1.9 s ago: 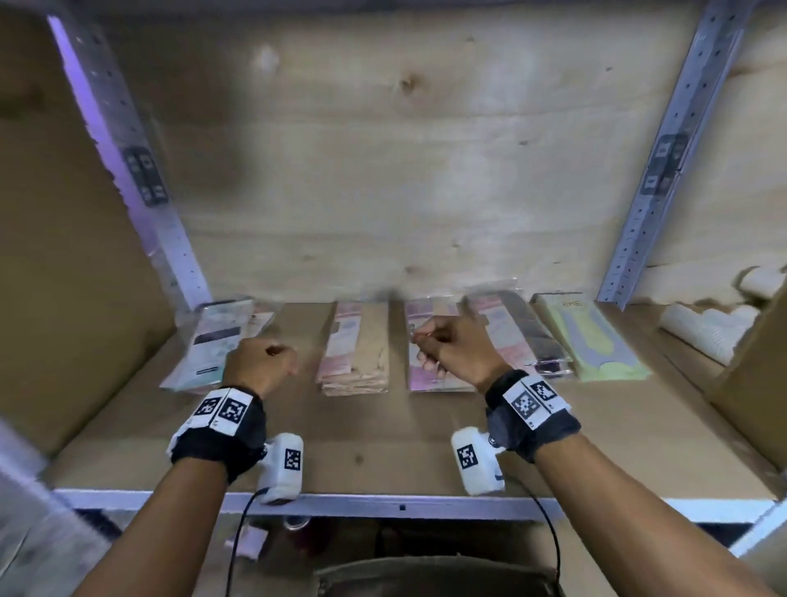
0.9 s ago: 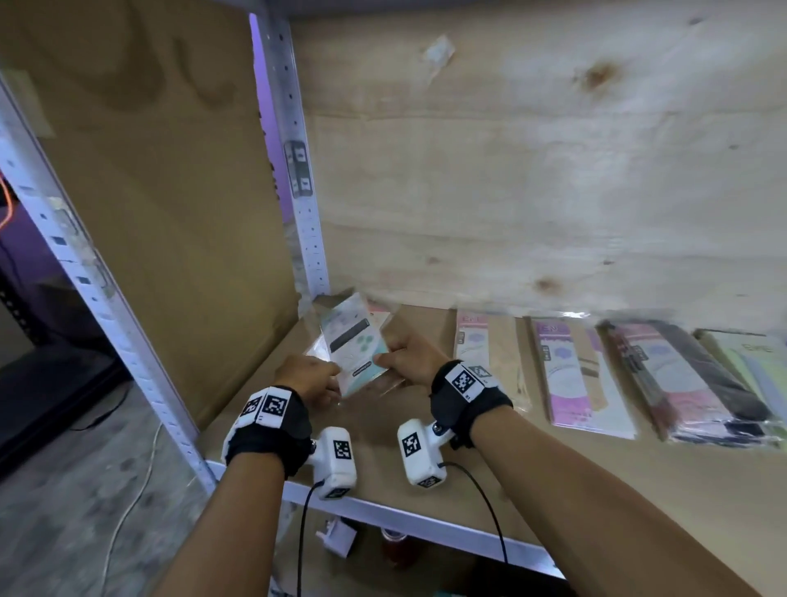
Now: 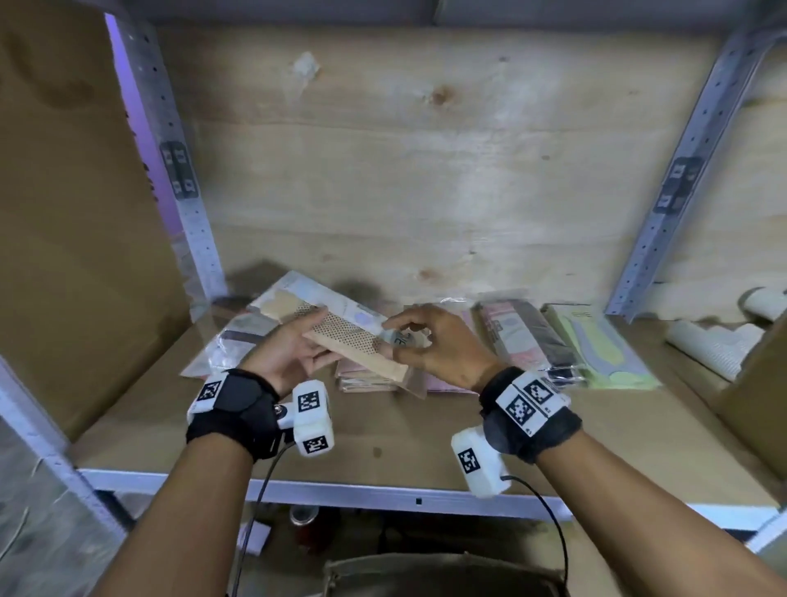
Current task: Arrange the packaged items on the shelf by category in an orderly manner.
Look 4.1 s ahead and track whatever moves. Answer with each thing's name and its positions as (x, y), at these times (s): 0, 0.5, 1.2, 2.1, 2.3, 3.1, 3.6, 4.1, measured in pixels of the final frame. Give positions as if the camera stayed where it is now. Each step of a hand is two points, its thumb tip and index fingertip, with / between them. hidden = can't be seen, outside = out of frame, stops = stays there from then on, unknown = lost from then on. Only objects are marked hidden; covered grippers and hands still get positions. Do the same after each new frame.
blue-label fishnet stocking packet: (341, 330) (417, 363) (411, 317) (414, 395) (405, 388) (407, 403) (404, 393) (436, 332)
left hand: (331, 309)/(343, 315) (377, 319)/(381, 322) (361, 333)/(363, 322) (359, 313)/(361, 322) (346, 320)/(350, 324) (333, 313)/(321, 358) (339, 309)/(351, 330) (348, 304)/(368, 320)
right hand: (389, 351)/(386, 329) (449, 362)/(446, 356) (487, 317)/(467, 322) (437, 373)/(425, 369) (433, 384)/(424, 378) (443, 398)/(425, 381) (447, 391)/(428, 374) (465, 343)/(460, 335)

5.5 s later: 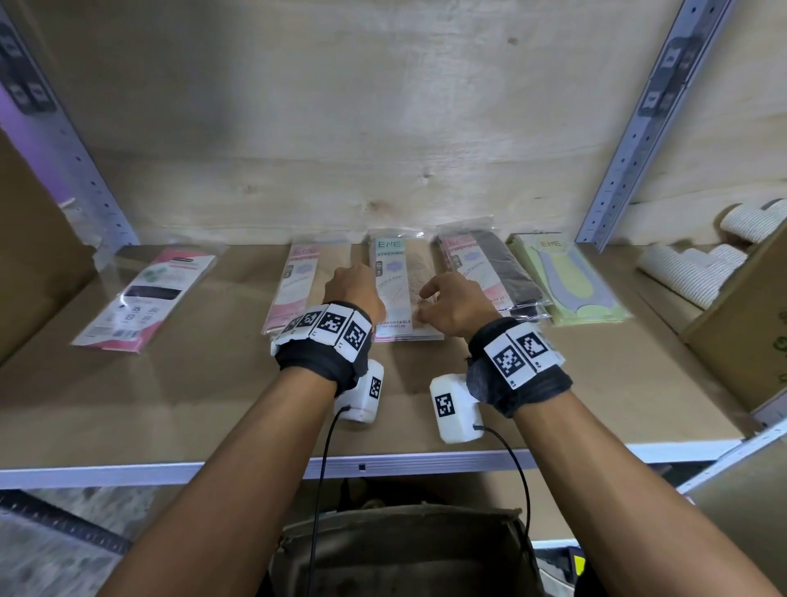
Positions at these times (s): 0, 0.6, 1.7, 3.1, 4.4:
pink-label beige stocking packet: (148, 297) (148, 297) (150, 308) (373, 301) (328, 338)
left hand: (380, 314)/(366, 295) (328, 266)/(334, 268) (104, 325)/(111, 337) (359, 271)/(363, 277) (212, 243)/(254, 270)
right hand: (420, 306)/(427, 290) (397, 296)/(398, 298) (175, 320)/(182, 311) (429, 302)/(421, 297) (384, 327)/(375, 324)

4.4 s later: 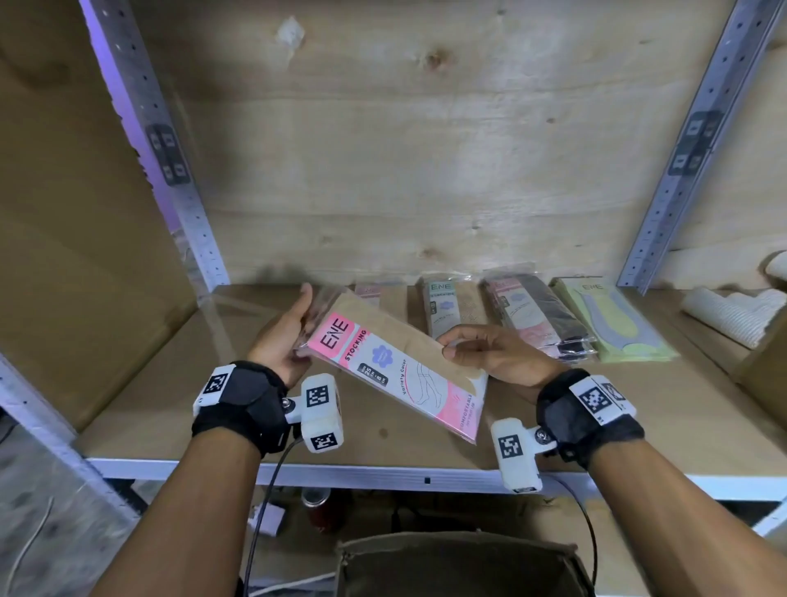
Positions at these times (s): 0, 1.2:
pink-label beige stocking packet: (396, 363) (374, 316)
left hand: (309, 283)/(338, 305) (355, 340)/(351, 330)
right hand: (445, 355)/(436, 351) (391, 339)/(406, 318)

